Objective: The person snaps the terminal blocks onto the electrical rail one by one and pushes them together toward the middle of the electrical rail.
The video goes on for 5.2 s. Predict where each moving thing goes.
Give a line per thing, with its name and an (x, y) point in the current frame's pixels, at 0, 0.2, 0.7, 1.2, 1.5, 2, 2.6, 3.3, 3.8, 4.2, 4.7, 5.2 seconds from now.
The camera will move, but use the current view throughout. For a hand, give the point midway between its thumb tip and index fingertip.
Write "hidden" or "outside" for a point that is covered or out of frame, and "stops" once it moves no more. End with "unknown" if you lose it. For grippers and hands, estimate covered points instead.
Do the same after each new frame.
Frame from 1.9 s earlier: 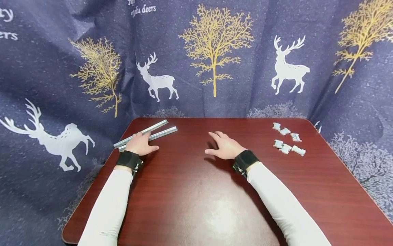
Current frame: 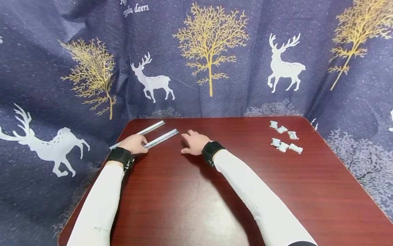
slotted silver metal rail: (150, 144) (154, 145) (167, 148) (174, 148) (175, 148) (183, 149) (200, 154) (211, 156) stops
left hand: (145, 149) (149, 150) (160, 152) (164, 152) (165, 152) (165, 154) (176, 158) (185, 160) stops
right hand: (180, 143) (182, 142) (184, 143) (188, 147) (189, 148) (201, 149) (220, 156) (231, 159) (234, 159) (234, 159) (235, 160) (236, 162)

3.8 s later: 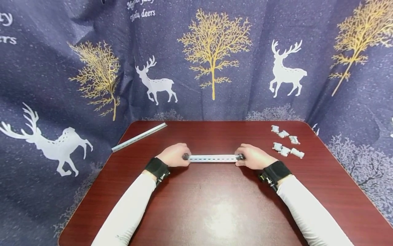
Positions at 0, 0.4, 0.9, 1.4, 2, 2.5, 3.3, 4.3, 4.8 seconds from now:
right hand: (235, 162) (236, 162) (237, 163) (238, 165) (239, 166) (239, 166) (241, 163) (276, 146) (277, 146)

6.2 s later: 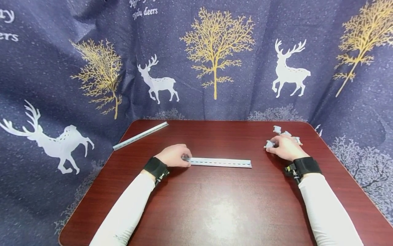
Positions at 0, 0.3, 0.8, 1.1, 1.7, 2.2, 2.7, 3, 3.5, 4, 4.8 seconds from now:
small gray terminal block: (270, 145) (259, 145) (241, 146) (232, 148) (220, 152) (214, 156) (211, 159) (211, 158) (211, 157) (212, 157) (214, 158)
left hand: (189, 163) (189, 163) (190, 163) (192, 160) (199, 152) (205, 154) (206, 157) (206, 157) (205, 156) (206, 157) (198, 156)
right hand: (269, 145) (258, 146) (240, 148) (231, 150) (219, 154) (212, 158) (210, 161) (210, 160) (211, 156) (213, 161) (215, 160)

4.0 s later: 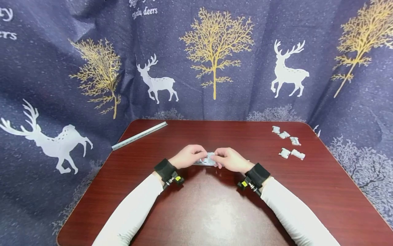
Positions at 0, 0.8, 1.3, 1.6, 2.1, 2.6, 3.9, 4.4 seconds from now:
small gray terminal block: (211, 157) (214, 158) (213, 157) (210, 156) (206, 157) (204, 158) (203, 161) (202, 162)
left hand: (205, 157) (198, 156) (195, 163) stops
right hand: (212, 161) (215, 160) (214, 159) (210, 158) (207, 157) (204, 157) (201, 158) (202, 159)

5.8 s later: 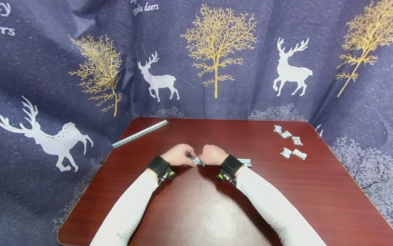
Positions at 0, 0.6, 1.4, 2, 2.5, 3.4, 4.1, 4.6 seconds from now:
right hand: (203, 161) (202, 160) (203, 162) (203, 161) (205, 158) (261, 144) (282, 150) (288, 157)

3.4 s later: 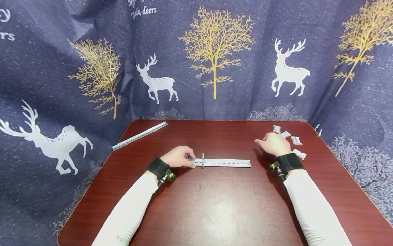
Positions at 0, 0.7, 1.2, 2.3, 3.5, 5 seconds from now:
small gray terminal block: (285, 153) (285, 153) (284, 152) (276, 147) (242, 145) (213, 154)
left hand: (194, 164) (194, 164) (194, 164) (194, 164) (195, 160) (202, 152)
right hand: (260, 144) (281, 150) (287, 157) (277, 150) (242, 147) (211, 156)

